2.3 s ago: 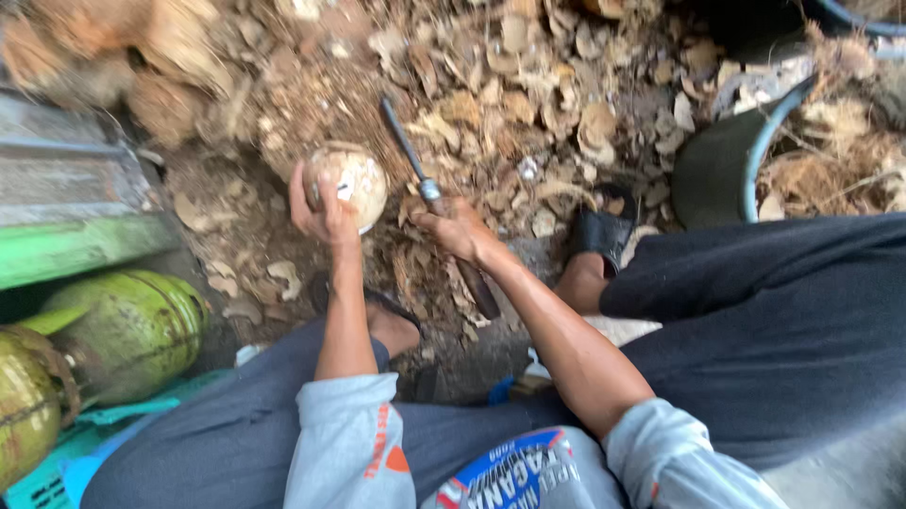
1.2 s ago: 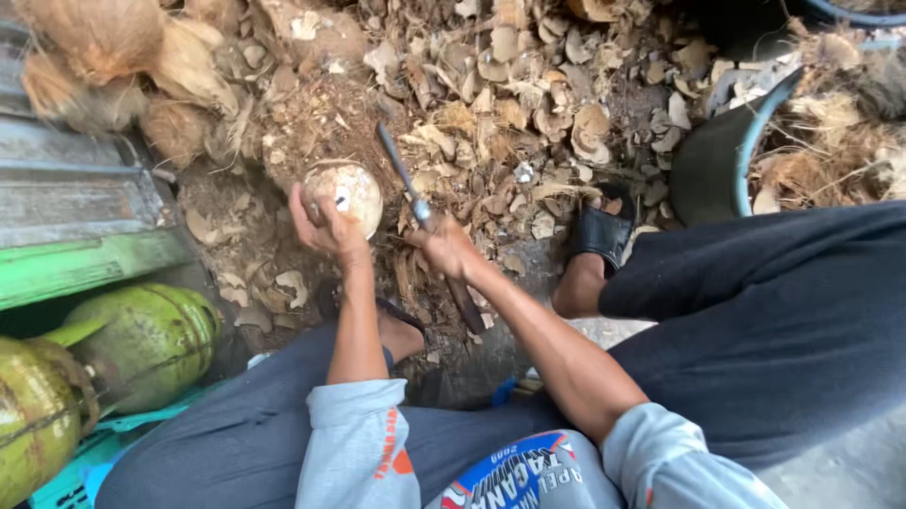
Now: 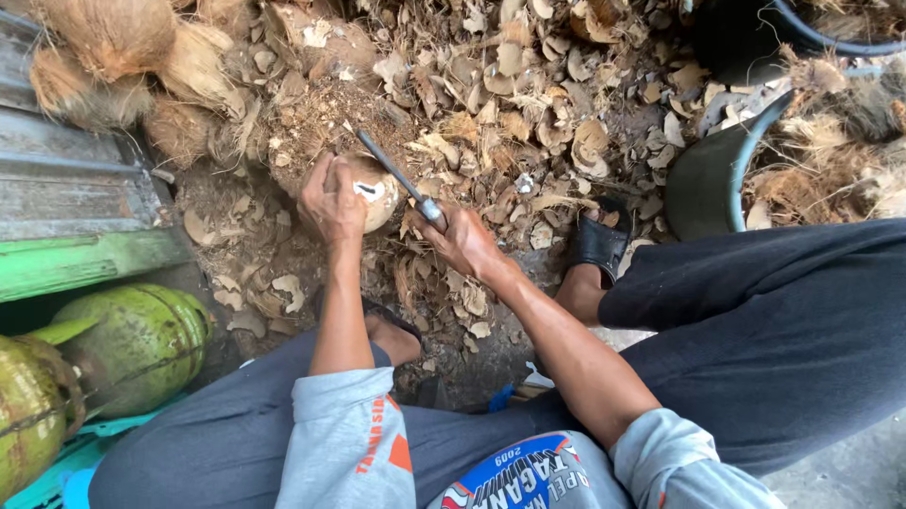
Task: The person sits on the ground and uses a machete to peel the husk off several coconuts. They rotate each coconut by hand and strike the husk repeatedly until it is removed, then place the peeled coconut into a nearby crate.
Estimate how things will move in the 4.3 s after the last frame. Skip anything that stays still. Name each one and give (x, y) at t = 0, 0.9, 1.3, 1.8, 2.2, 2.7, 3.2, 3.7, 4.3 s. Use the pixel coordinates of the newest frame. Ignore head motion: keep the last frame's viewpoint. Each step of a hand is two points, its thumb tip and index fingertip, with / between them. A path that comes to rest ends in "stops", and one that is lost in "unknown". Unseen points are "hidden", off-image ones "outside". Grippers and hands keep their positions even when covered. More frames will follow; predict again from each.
pale husked coconut: (360, 194) (359, 201) (367, 202) (369, 208) (361, 216) (351, 211) (352, 210) (356, 212) (354, 205)
machete with wooden handle: (429, 211) (438, 191) (428, 221) (434, 221) (434, 243) (417, 221) (419, 207) (418, 210) (416, 220)
left hand: (338, 170)/(332, 165) (334, 190)/(334, 179) (353, 177)/(344, 173) (355, 183)/(348, 176) (355, 184)/(352, 175) (325, 194)/(308, 185) (332, 196)/(312, 186) (331, 188)/(316, 179) (339, 195)/(320, 182)
right hand: (413, 228)/(428, 232) (418, 223)/(419, 223) (421, 239)/(423, 246) (416, 240)/(427, 244) (421, 246)/(428, 248) (409, 246)/(430, 252) (408, 235)/(419, 246) (413, 234)/(417, 239) (408, 243)/(418, 245)

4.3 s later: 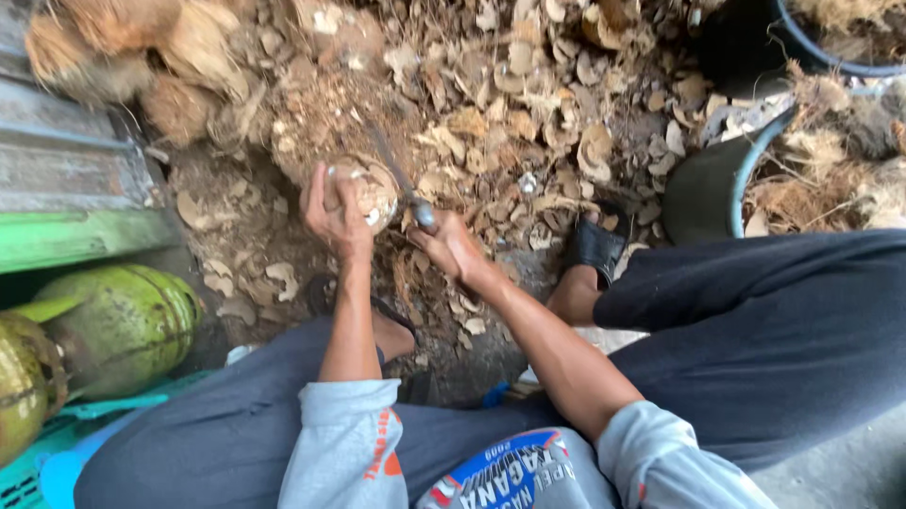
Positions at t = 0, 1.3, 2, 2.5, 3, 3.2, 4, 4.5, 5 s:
pale husked coconut: (358, 194) (354, 204) (364, 201) (372, 201) (371, 196) (376, 199) (377, 200) (377, 182) (357, 198)
machete with wooden handle: (422, 213) (421, 208) (427, 220) (434, 231) (446, 212) (432, 230) (443, 215) (454, 207) (457, 208)
left hand: (344, 183)/(324, 169) (332, 184)/(313, 174) (321, 178)/(323, 161) (334, 163)/(345, 165) (346, 168)/(345, 166) (348, 169)/(348, 163) (359, 168)/(357, 161) (356, 157)/(354, 149) (378, 197)/(326, 165)
right hand: (413, 236)/(422, 239) (413, 237)/(429, 249) (422, 237)/(431, 246) (434, 237)/(443, 248) (432, 235)/(444, 243) (423, 238)/(433, 248) (426, 227)/(447, 249) (445, 227)/(453, 236) (441, 226)/(455, 222)

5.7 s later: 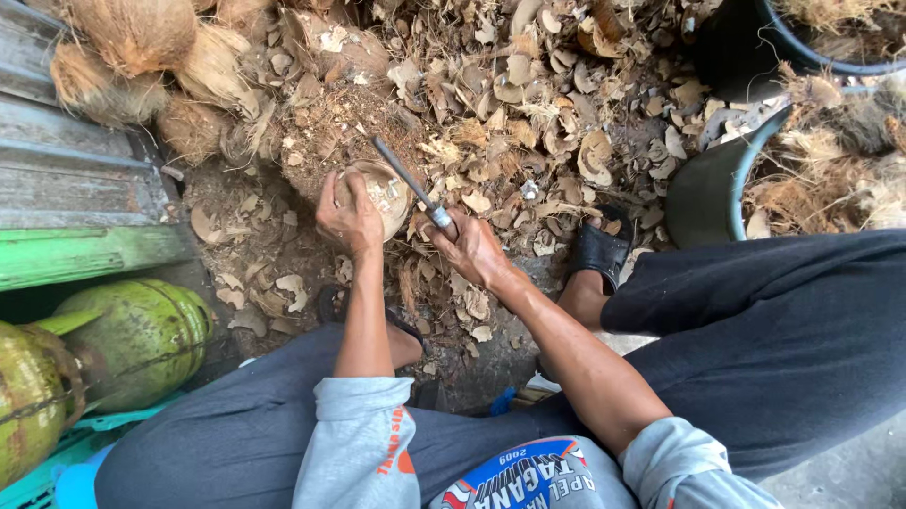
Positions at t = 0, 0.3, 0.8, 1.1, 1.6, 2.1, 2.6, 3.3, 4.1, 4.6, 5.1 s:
pale husked coconut: (371, 199) (376, 198) (357, 200) (355, 198) (366, 194) (348, 198) (354, 199) (355, 203) (361, 198) (349, 211) (353, 210)
machete with wooden handle: (439, 216) (444, 216) (445, 195) (428, 218) (426, 216) (449, 223) (429, 212) (415, 214) (428, 193) (427, 214) (411, 228)
left hand: (350, 169)/(333, 168) (367, 176)/(348, 170) (339, 175)/(316, 178) (338, 175)/(311, 181) (355, 169)/(315, 174) (339, 182)/(295, 169) (329, 168)/(324, 163) (328, 176)/(326, 165) (340, 178)/(330, 167) (318, 189)/(306, 171) (338, 193)/(322, 179)
right hand: (428, 227)/(433, 230) (439, 238)/(438, 241) (435, 218)/(443, 227) (416, 233)/(427, 237) (416, 237)/(418, 236) (446, 248)/(458, 246) (412, 226)/(431, 238) (406, 236)/(424, 242) (411, 217)/(429, 230) (416, 228)/(432, 237) (401, 238)/(424, 248)

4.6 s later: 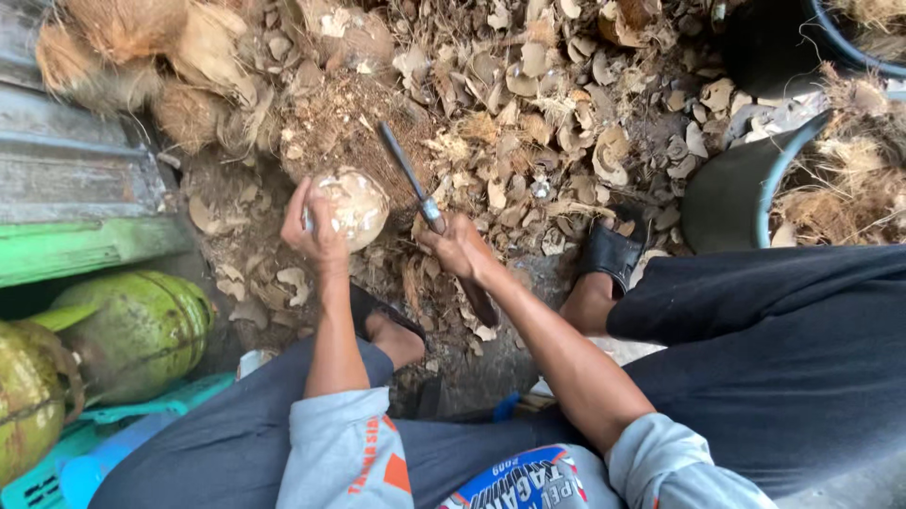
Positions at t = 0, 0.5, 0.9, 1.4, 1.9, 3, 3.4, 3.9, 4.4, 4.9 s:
pale husked coconut: (350, 209) (355, 208) (354, 203) (369, 196) (364, 190) (363, 184) (360, 187) (361, 186) (364, 184) (356, 182)
machete with wooden handle: (430, 213) (413, 228) (419, 219) (432, 229) (431, 210) (440, 188) (439, 220) (421, 215) (439, 205) (440, 209)
left hand: (317, 187)/(306, 167) (339, 190)/(322, 175) (339, 196)/(316, 176) (346, 169)/(327, 156) (345, 172)/(323, 158) (337, 166)/(322, 154) (329, 169)/(315, 162) (332, 172)/(317, 162) (330, 174)/(313, 160) (321, 168)/(314, 158)
right hand: (419, 228)/(435, 237) (403, 239)/(426, 249) (417, 246)/(427, 252) (412, 232)/(422, 231) (414, 219)/(417, 226) (427, 212)/(441, 228) (419, 228)/(434, 208) (411, 235)/(428, 242) (430, 236)/(437, 245) (427, 239)/(432, 244)

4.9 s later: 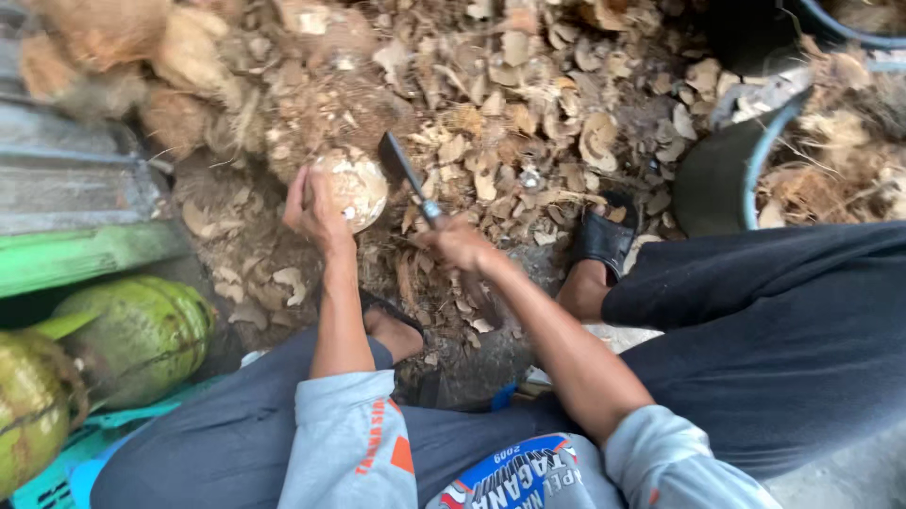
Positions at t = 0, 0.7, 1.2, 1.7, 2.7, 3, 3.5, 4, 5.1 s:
pale husked coconut: (348, 191) (364, 185) (365, 195) (366, 187) (373, 194) (374, 192) (376, 186) (372, 187) (348, 203)
machete with wooden handle: (432, 213) (427, 217) (433, 227) (429, 214) (434, 216) (433, 214) (451, 204) (443, 217) (434, 210)
left hand: (314, 179)/(307, 169) (334, 164)/(351, 171) (325, 155)/(344, 169) (341, 161)/(346, 171) (355, 162)/(357, 156) (355, 163)/(355, 153) (365, 158)/(363, 151) (382, 171)/(322, 159) (375, 239)/(317, 168)
right hand: (421, 243)/(426, 248) (423, 237)/(432, 241) (425, 235)/(435, 245) (421, 224)/(434, 242) (419, 232)/(438, 238) (423, 232)/(429, 244) (445, 238)/(452, 226) (438, 242)/(447, 249) (423, 229)/(432, 216)

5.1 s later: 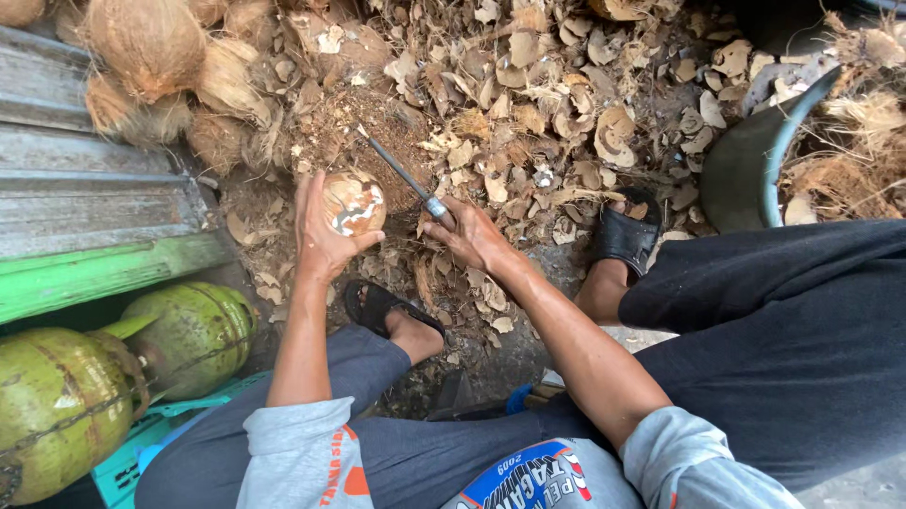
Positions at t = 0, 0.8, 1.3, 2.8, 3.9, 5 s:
pale husked coconut: (350, 205) (364, 191) (365, 192) (370, 210) (367, 193) (369, 197)
machete with wooden handle: (435, 208) (429, 211) (431, 214) (435, 244) (431, 203) (442, 198)
left hand: (379, 238)/(317, 172) (393, 221)/(330, 165) (396, 221)/(333, 164) (404, 223)/(336, 178) (404, 216)/(329, 157) (399, 234)/(341, 164)
right hand: (423, 229)/(435, 213) (425, 229)/(430, 230) (429, 227)/(432, 238) (430, 263)/(441, 268) (425, 219)/(433, 224) (437, 229)/(437, 227)

